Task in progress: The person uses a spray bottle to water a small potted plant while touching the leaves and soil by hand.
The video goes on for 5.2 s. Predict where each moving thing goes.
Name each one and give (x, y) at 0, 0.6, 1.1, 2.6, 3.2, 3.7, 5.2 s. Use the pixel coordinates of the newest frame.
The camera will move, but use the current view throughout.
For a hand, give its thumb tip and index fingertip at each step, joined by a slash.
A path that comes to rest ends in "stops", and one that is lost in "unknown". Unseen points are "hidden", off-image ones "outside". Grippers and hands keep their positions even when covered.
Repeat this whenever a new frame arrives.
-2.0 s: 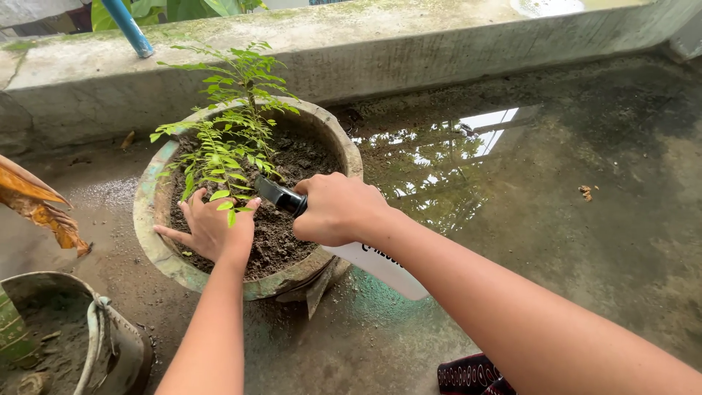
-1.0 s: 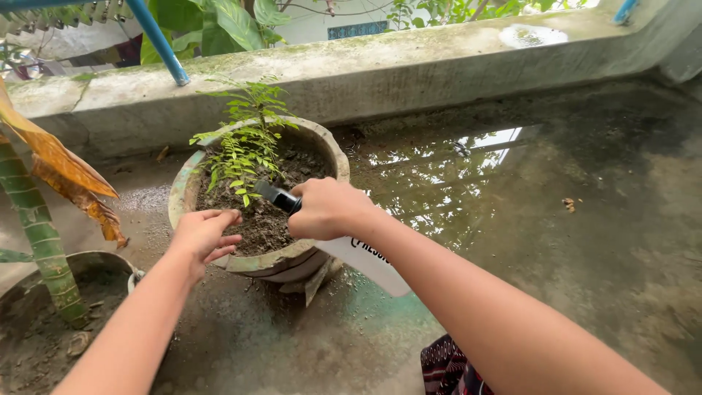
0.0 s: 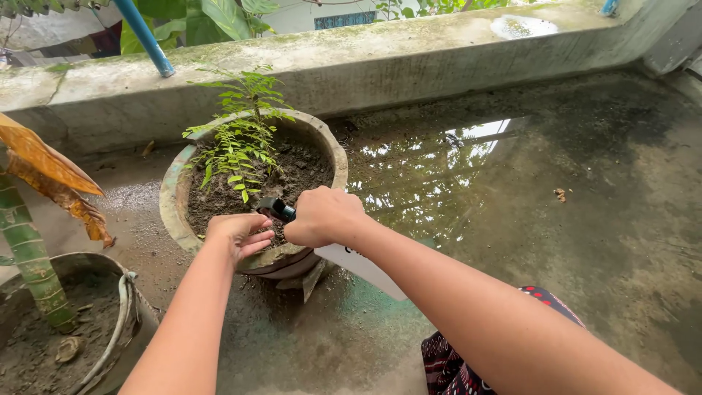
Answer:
white spray bottle with black nozzle: (343, 257) (360, 225) (341, 226) (297, 248) (291, 260) (293, 252) (313, 220)
left hand: (265, 217)/(264, 218) (227, 203)/(231, 197) (210, 189)/(221, 183) (198, 190)/(203, 189) (171, 186)/(196, 179) (191, 190)/(203, 187) (216, 159)/(232, 162)
right hand: (301, 232)/(313, 229) (320, 194)/(317, 183) (300, 195)/(296, 184) (251, 212)/(249, 184) (247, 229)/(244, 215) (249, 214)/(244, 188) (273, 182)/(282, 147)

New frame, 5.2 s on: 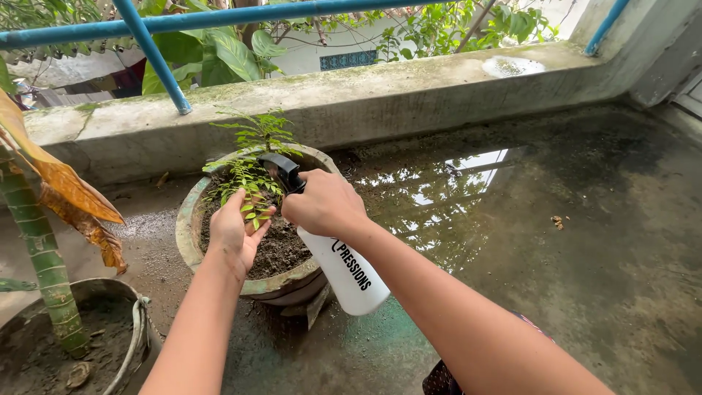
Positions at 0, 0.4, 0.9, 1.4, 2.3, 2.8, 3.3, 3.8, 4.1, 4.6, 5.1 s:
white spray bottle with black nozzle: (330, 248) (335, 256) (350, 262) (365, 269) (344, 239) (377, 241) (373, 246) (346, 241) (363, 245) (378, 245) (371, 241)
left hand: (239, 191)/(252, 194) (239, 193)/(251, 194) (238, 198)/(249, 198) (243, 200)/(261, 195) (219, 188)/(238, 192) (283, 169)/(276, 145) (293, 228)/(295, 228) (298, 223)/(301, 222) (295, 220)/(299, 217) (299, 222)/(304, 218) (302, 221)/(303, 212)
right hand: (294, 213)/(301, 180) (298, 236)/(298, 227) (307, 239)/(301, 221) (321, 247)/(310, 236) (303, 194)/(306, 188) (342, 206)/(335, 191) (340, 219)/(331, 206) (301, 205)/(305, 197) (330, 225)/(320, 213) (350, 216)/(344, 208) (342, 214)/(336, 205)

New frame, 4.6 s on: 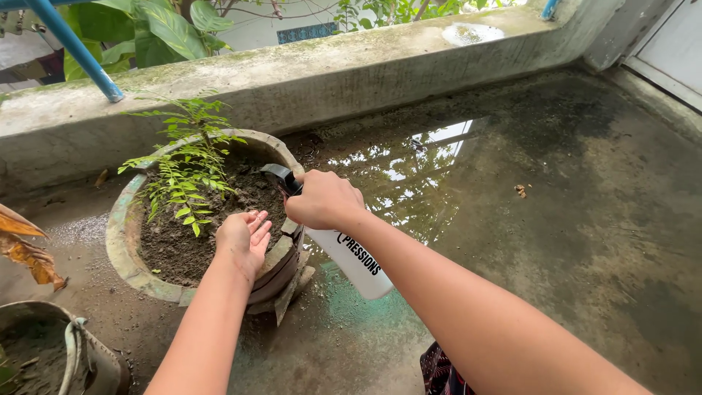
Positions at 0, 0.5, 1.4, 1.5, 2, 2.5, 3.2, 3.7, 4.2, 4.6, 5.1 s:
white spray bottle with black nozzle: (335, 240) (327, 235) (299, 219) (301, 213) (295, 192) (292, 199) (269, 198) (279, 197) (286, 192) (289, 196) (293, 199)
left hand: (251, 217)/(258, 212) (254, 217)/(257, 206) (192, 142)/(177, 118) (183, 128)/(140, 102) (186, 102)/(170, 99) (187, 120)/(171, 107) (164, 127)/(163, 126) (158, 129)/(158, 124) (164, 130)/(162, 124) (165, 130)/(162, 126) (165, 134)/(169, 126)
right hand: (300, 211)/(295, 201) (292, 209)/(286, 198) (255, 175)/(252, 167) (256, 168)/(256, 162) (250, 159)/(247, 155) (249, 164)/(240, 147) (206, 155)/(212, 146) (225, 152)/(229, 146) (250, 150)/(250, 128) (244, 165)/(252, 155) (255, 168)/(258, 160)

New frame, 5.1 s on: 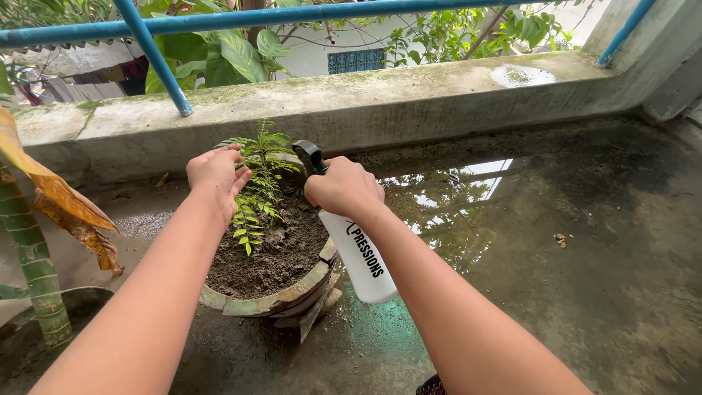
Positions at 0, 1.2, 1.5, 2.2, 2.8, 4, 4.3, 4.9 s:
white spray bottle with black nozzle: (347, 229) (364, 249) (358, 269) (335, 311) (333, 308) (323, 298) (348, 301) (337, 309)
left hand: (237, 156)/(242, 150) (238, 186)/(249, 164) (231, 198)/(233, 177) (241, 242)/(242, 244) (240, 226)/(245, 228) (220, 220)/(240, 221) (237, 250)/(239, 234) (238, 252)/(245, 250)
right hand: (317, 198)/(318, 189) (326, 212)/(324, 201) (310, 225)/(316, 213) (288, 268)/(286, 253) (288, 266)/(282, 251) (270, 257)/(277, 247) (309, 268)/(308, 252) (303, 271)/(298, 259)

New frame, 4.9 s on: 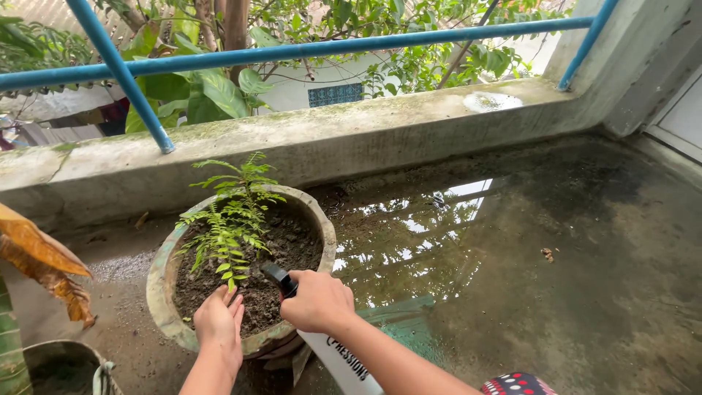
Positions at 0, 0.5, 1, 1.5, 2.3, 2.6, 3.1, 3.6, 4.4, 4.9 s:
white spray bottle with black nozzle: (326, 345) (322, 345) (318, 354) (321, 353) (340, 335) (337, 331) (334, 336) (341, 331) stops
left hand: (221, 290)/(228, 287) (214, 295)/(212, 282) (211, 292)/(211, 279) (234, 294)/(231, 282) (273, 275)/(266, 262) (267, 274)/(260, 261) (267, 273)/(260, 259) (265, 266)/(258, 254) (270, 286)/(273, 253) (257, 304)/(267, 274)
right hand: (289, 306)/(284, 293) (288, 323)/(285, 307) (281, 327)/(277, 309) (287, 320)/(280, 299) (311, 296)/(310, 281) (312, 292)/(308, 269) (308, 297)/(303, 270) (310, 295)/(307, 274) (314, 294)/(311, 266) (315, 298)/(311, 270)

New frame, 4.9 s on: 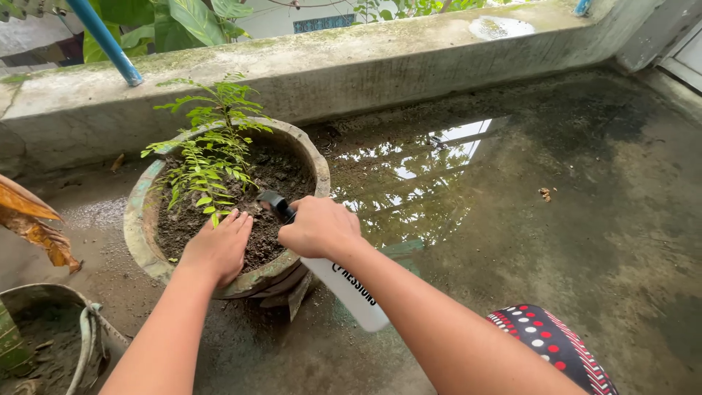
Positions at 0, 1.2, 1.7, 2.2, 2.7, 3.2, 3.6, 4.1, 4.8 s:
white spray bottle with black nozzle: (330, 271) (333, 265) (333, 259) (321, 263) (311, 257) (313, 257) (314, 259) (308, 253) (312, 250)
left hand: (238, 246)/(248, 216) (250, 220)/(259, 205) (248, 217)/(257, 197) (253, 203)/(262, 193) (250, 221)/(242, 189) (257, 211)/(261, 196) (255, 204)/(259, 204) (264, 205)/(257, 200) (264, 206)/(243, 180)
right hand: (296, 236)/(292, 209) (298, 231)/(295, 207) (300, 225)/(296, 203) (287, 230)/(288, 222) (277, 217)/(289, 215) (275, 217)/(291, 215) (272, 220)/(287, 217) (250, 208)/(287, 212) (272, 209)/(290, 208)

